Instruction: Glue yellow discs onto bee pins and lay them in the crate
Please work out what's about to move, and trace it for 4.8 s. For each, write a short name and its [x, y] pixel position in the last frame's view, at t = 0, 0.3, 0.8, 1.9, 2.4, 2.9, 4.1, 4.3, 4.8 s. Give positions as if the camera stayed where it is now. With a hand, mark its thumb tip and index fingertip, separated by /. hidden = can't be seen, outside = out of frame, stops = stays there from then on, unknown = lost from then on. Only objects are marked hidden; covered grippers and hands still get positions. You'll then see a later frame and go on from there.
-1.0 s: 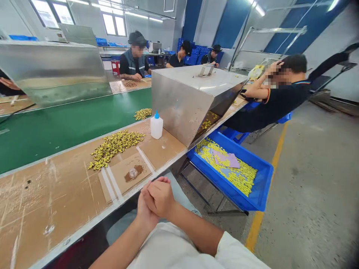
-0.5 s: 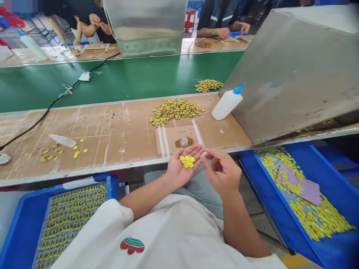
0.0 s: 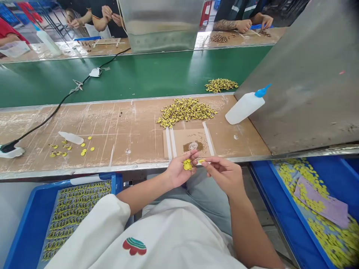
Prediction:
handful of yellow discs: [187, 164] [187, 160] [178, 146] [148, 116] [146, 111] stops
small heap of yellow-black bee pins: [222, 84] [222, 84] [222, 84] [222, 84] [206, 90] hidden [194, 98] [192, 99] [185, 97]
yellow disc: [201, 161] [197, 151] [184, 138] [149, 106] stops
left hand: [193, 153]/[196, 151] [196, 150]/[200, 147] [186, 139]/[186, 138] [151, 106]/[149, 105] [148, 105]/[149, 104] stops
right hand: [204, 164]/[203, 159] [198, 151]/[200, 146] [186, 136]/[189, 133] [202, 97]/[206, 97] [215, 74]/[220, 80] unknown

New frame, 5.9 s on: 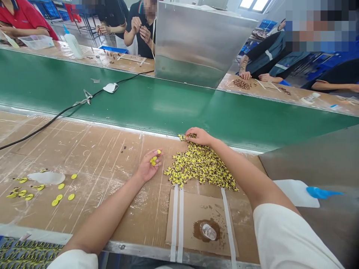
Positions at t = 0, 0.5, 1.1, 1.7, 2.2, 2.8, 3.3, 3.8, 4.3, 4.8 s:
right hand: [185, 140]/[184, 137] [197, 139]/[192, 137] [194, 147]/[191, 144] [194, 139]/[192, 134] [194, 148]/[191, 144] [167, 140]/[164, 137] [185, 151]/[182, 147] [188, 146]/[187, 141] [206, 140]/[205, 134] [216, 143]/[215, 139]

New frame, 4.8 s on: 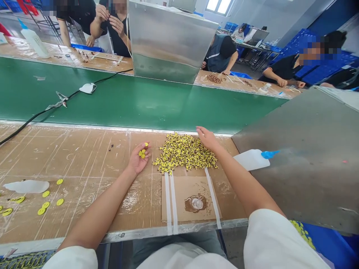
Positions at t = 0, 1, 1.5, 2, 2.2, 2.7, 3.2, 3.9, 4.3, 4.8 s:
handful of yellow discs: [142, 154] [146, 159] [152, 176] [168, 195] [172, 200] [171, 203] [171, 202] [171, 202] [172, 202] [173, 205]
yellow disc: [146, 144] [150, 147] [155, 163] [171, 179] [173, 184] [172, 188] stops
yellow-black bee pin: hidden hidden [216, 172] [223, 181] [216, 184] [216, 195] [203, 208] [208, 211] [205, 213] [211, 210]
left hand: [146, 144]/[148, 142] [151, 150]/[150, 146] [155, 165]/[154, 161] [169, 181]/[169, 175] [173, 186]/[171, 179] [171, 191]/[169, 182] [171, 191]/[168, 180] [170, 191]/[168, 180] [170, 192]/[168, 180] [172, 194]/[169, 182]
right hand: [196, 130]/[195, 128] [216, 170]/[219, 165] [218, 172]/[218, 169] [225, 183]/[224, 177] [220, 186]/[217, 183] [220, 198]/[220, 192] [207, 211]/[207, 206] [209, 211]/[209, 207] [206, 211]/[208, 209] [212, 210]/[215, 206]

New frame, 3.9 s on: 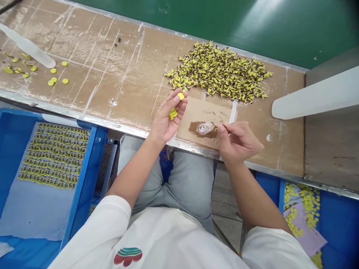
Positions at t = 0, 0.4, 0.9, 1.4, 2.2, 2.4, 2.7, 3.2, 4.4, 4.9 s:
handful of yellow discs: [173, 114] [174, 114] [174, 115] [192, 148] [189, 149] [188, 149] [187, 148] [184, 145] [184, 145] [188, 148]
yellow disc: [181, 96] [181, 96] [181, 96] [208, 131] [208, 136] [208, 136] [208, 137] [207, 138] [209, 136] [215, 134]
yellow-black bee pin: [216, 128] [211, 130] [221, 127] [231, 129] [219, 136] [218, 137] [216, 137] [213, 138] [213, 138] hidden
left hand: [175, 96]/[176, 86] [175, 98]/[176, 87] [176, 100]/[177, 88] [205, 128]/[210, 123] [207, 134]/[210, 128] [208, 135]/[210, 128] [208, 135]/[211, 128] [209, 137]/[209, 130] [209, 137]/[210, 130] [214, 137]/[206, 129]
right hand: [218, 128]/[220, 124] [213, 129]/[218, 125] [223, 127]/[230, 123] [239, 129]/[251, 123] [225, 137]/[234, 132] [223, 139]/[234, 132] [222, 138]/[232, 131] [217, 140]/[228, 135] [215, 143]/[226, 137] [225, 139]/[224, 136]

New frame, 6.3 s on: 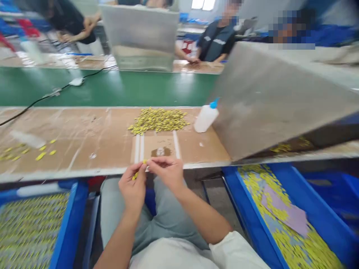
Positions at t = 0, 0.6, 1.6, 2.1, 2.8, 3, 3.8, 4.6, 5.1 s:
handful of yellow discs: [135, 176] [120, 180] [88, 188] [86, 190] [84, 192] [90, 191] [126, 181] [137, 179] [130, 173]
yellow disc: [145, 161] [131, 165] [96, 170] [98, 157] [109, 148] stops
yellow-black bee pin: hidden [135, 165] [101, 169] [102, 155] [109, 147] [109, 144] stops
yellow disc: hidden hidden hidden hidden hidden hidden [124, 175] [140, 168] [136, 165]
left hand: [147, 165]/[144, 165] [131, 169]/[132, 166] [97, 174]/[97, 168] [84, 176]/[91, 169] [85, 182]/[85, 172] [86, 178]/[91, 170] [124, 167]/[130, 161] [140, 169]/[141, 165] [138, 166]/[135, 163]
right hand: [144, 165]/[149, 161] [133, 164]/[138, 161] [95, 168]/[103, 163] [96, 154]/[102, 150] [108, 147]/[111, 141] [96, 165]/[100, 162] [125, 176]/[126, 172] [157, 158]/[160, 157] [180, 130]/[183, 130]

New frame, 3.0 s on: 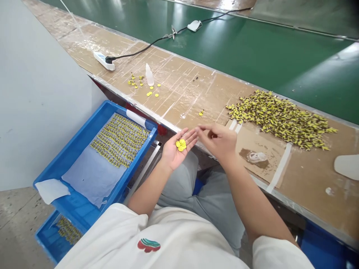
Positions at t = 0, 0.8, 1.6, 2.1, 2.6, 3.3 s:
handful of yellow discs: [181, 145] [217, 160] [241, 172] [226, 157] [233, 148] [240, 136]
yellow disc: hidden [222, 156] [252, 164] [236, 153] [244, 144] [251, 131]
yellow-black bee pin: hidden hidden hidden [308, 144] [324, 151] [307, 157]
left hand: [182, 133]/[189, 129] [221, 146]/[233, 146] [255, 167]/[250, 159] [241, 157]/[234, 150] [249, 147]/[241, 139] [255, 132]/[252, 127]
right hand: [199, 127]/[200, 126] [225, 157]/[225, 155] [285, 170]/[279, 167] [310, 145]/[311, 147] [332, 154]/[327, 152] [309, 161]/[308, 157]

